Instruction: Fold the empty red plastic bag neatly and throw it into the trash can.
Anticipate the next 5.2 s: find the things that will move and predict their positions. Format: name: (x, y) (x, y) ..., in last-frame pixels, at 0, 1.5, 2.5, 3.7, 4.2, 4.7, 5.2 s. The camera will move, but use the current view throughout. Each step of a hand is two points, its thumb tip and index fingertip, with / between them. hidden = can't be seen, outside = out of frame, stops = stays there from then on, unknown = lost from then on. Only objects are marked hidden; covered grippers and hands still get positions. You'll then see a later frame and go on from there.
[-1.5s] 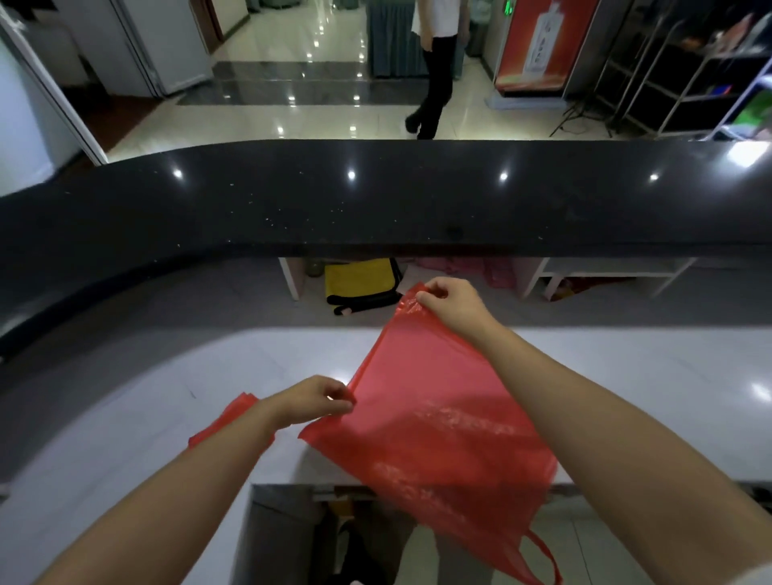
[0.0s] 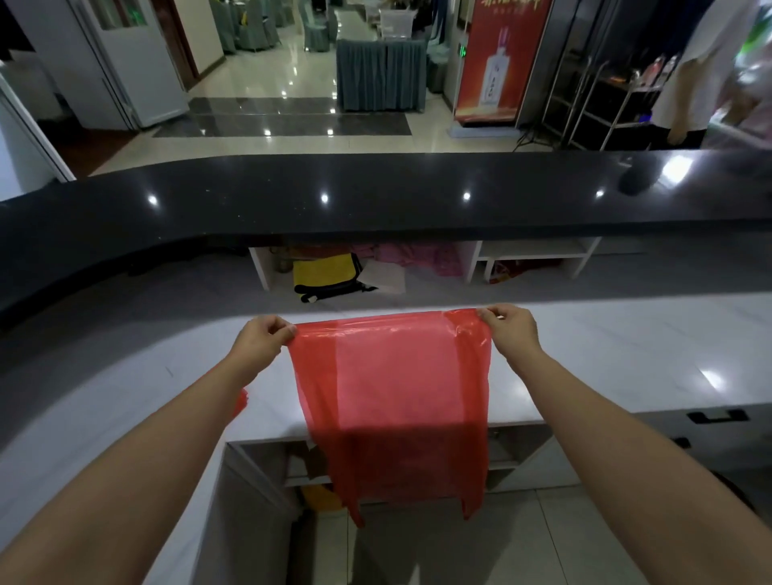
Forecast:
red plastic bag: (396, 404) (393, 372) (382, 374) (388, 361) (389, 358) (385, 359) (409, 352)
left hand: (294, 328)/(294, 337) (330, 302)/(314, 297) (340, 305)/(336, 292) (372, 363)/(366, 345) (345, 367)/(341, 346) (347, 403)/(346, 378) (360, 383)/(364, 363)
right hand: (480, 310)/(478, 312) (440, 291)/(451, 300) (408, 304)/(413, 293) (403, 361)/(408, 342) (439, 362)/(444, 342) (423, 400)/(424, 375) (462, 404)/(466, 388)

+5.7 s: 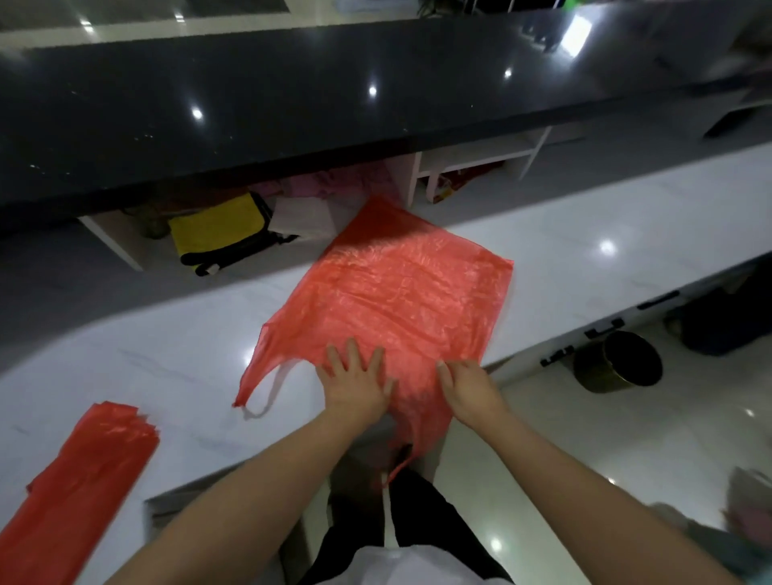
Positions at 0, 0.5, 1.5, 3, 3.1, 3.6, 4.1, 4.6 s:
red plastic bag: (396, 308) (399, 310) (377, 319) (368, 308) (369, 307) (365, 296) (364, 307) (348, 299)
left hand: (391, 377)/(376, 346) (353, 344)/(354, 318) (327, 453)/(326, 412) (334, 299)/(337, 301) (339, 291)/(341, 291) (343, 270)/(338, 274) (350, 271)/(350, 271) (384, 279)/(377, 274)
right hand: (442, 364)/(447, 376) (420, 400)/(410, 356) (422, 399)/(394, 357) (433, 313)/(412, 294) (440, 318)/(416, 298) (452, 260)/(446, 293) (448, 286)/(457, 298) (447, 279)/(452, 298)

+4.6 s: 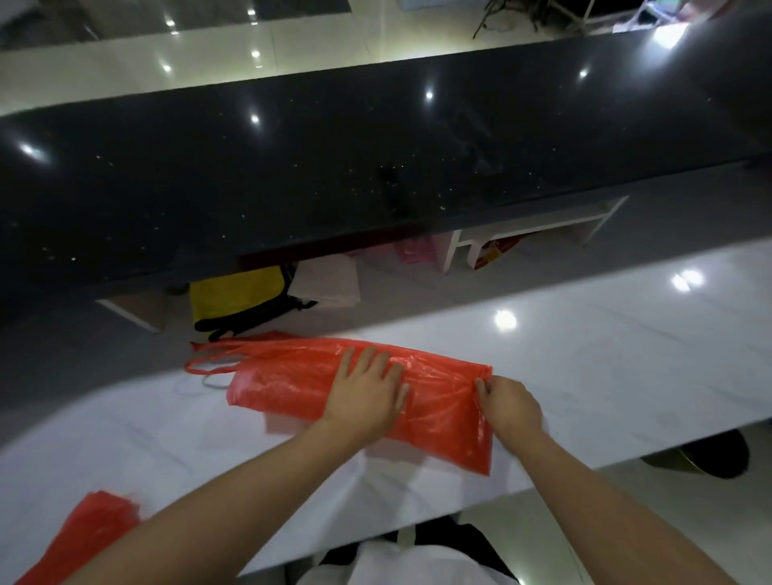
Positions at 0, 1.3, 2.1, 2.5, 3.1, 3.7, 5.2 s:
red plastic bag: (362, 392) (365, 412) (375, 410) (365, 412) (379, 407) (374, 411) (365, 406)
left hand: (403, 384)/(397, 368) (286, 411)/(263, 381) (323, 396)/(318, 367) (249, 399)/(242, 375) (182, 410)/(166, 399) (242, 388)/(225, 369) (265, 378)/(262, 378)
right hand: (481, 375)/(485, 395) (425, 397)/(426, 361) (403, 393)/(402, 361) (443, 380)/(449, 347) (286, 412)/(282, 377) (283, 410)/(280, 374) (375, 393)/(381, 360)

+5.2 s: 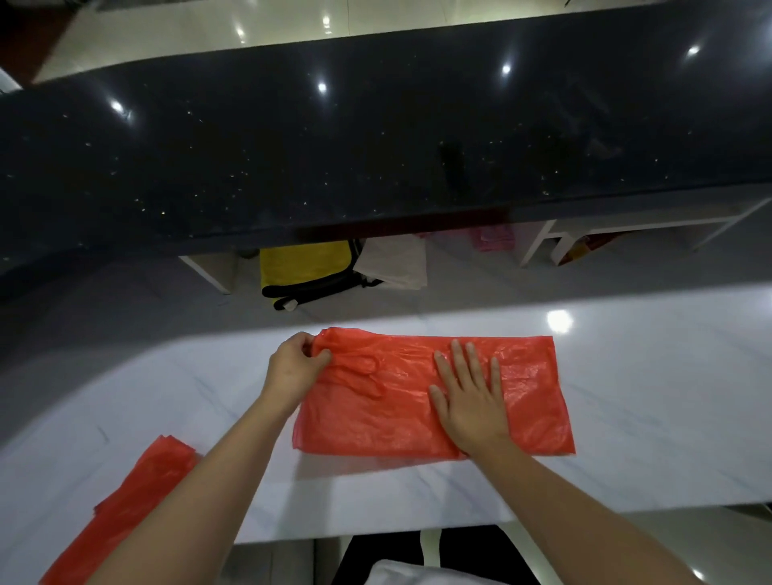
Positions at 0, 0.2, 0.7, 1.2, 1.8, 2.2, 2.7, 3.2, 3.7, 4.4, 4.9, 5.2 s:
red plastic bag: (425, 396) (405, 388) (435, 394) (421, 369) (436, 389) (429, 389) (441, 386) (433, 392) (428, 394) (433, 395) (436, 423) (441, 462)
left hand: (327, 353)/(325, 352) (318, 330)/(311, 329) (410, 316)/(409, 319) (487, 354)/(470, 333) (406, 370)/(392, 348) (393, 399)/(375, 382) (420, 394)/(427, 353) (423, 390)/(420, 354) (401, 381)/(396, 348) (413, 378)/(411, 344) (399, 521)/(400, 432) (391, 541)/(409, 489)
right hand: (436, 384)/(444, 350) (415, 377)/(420, 342) (477, 379)/(471, 350) (534, 392)/(518, 361) (485, 410)/(465, 385) (463, 394)/(462, 371) (466, 415)/(470, 380) (429, 371)/(431, 337) (455, 373)/(462, 342) (454, 374)/(460, 341) (484, 499)/(477, 430) (501, 534)/(482, 467)

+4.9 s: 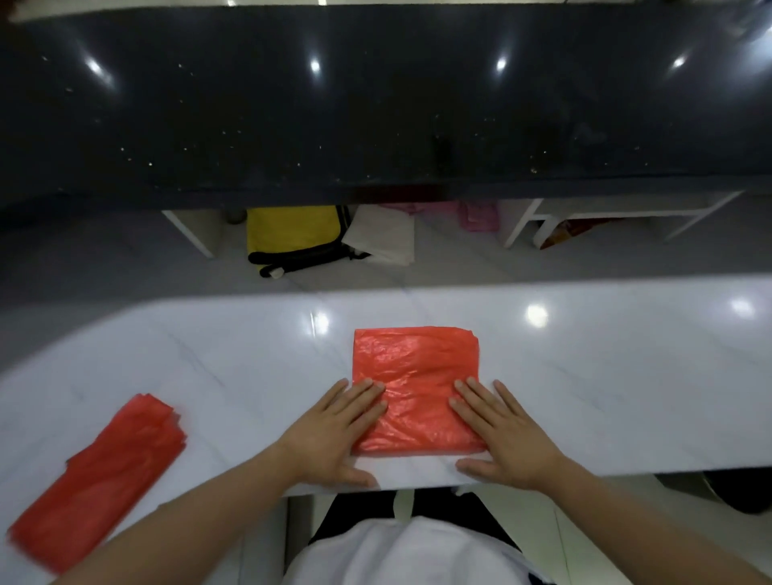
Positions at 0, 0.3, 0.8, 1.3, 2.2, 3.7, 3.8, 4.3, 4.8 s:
red plastic bag: (416, 390) (418, 427) (417, 398) (420, 392) (410, 388) (91, 494) (100, 490) (120, 472) (205, 417)
folded red plastic bag: (99, 481) (99, 481) (99, 481) (99, 481) (99, 481) hidden hidden (147, 404) (238, 351)
left hand: (376, 478)/(381, 397) (367, 499)/(387, 451) (355, 411)/(357, 421) (405, 405)/(406, 374) (395, 398)/(386, 360) (35, 537)/(3, 513) (51, 534)/(15, 518) (72, 504)/(33, 481) (169, 419)/(125, 393)
right hand: (458, 460)/(455, 397) (472, 493)/(457, 432) (472, 406)/(478, 415) (463, 399)/(469, 363) (419, 389)/(428, 356) (122, 448)/(117, 413) (130, 451)/(142, 401) (139, 440)/(156, 418) (244, 390)/(240, 364)

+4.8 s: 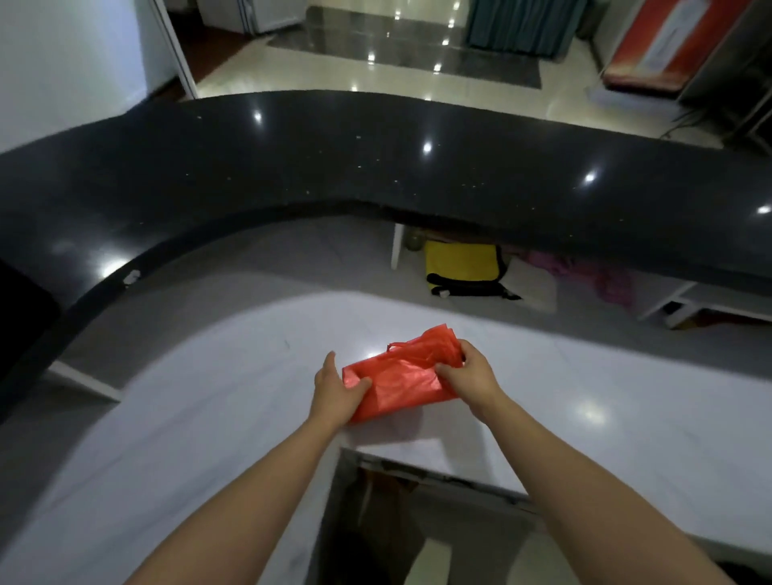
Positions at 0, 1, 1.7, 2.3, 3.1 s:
red plastic bag: (398, 385) outside outside outside outside
left hand: (368, 380)/(331, 352) outside outside outside outside
right hand: (439, 370)/(440, 349) outside outside outside outside

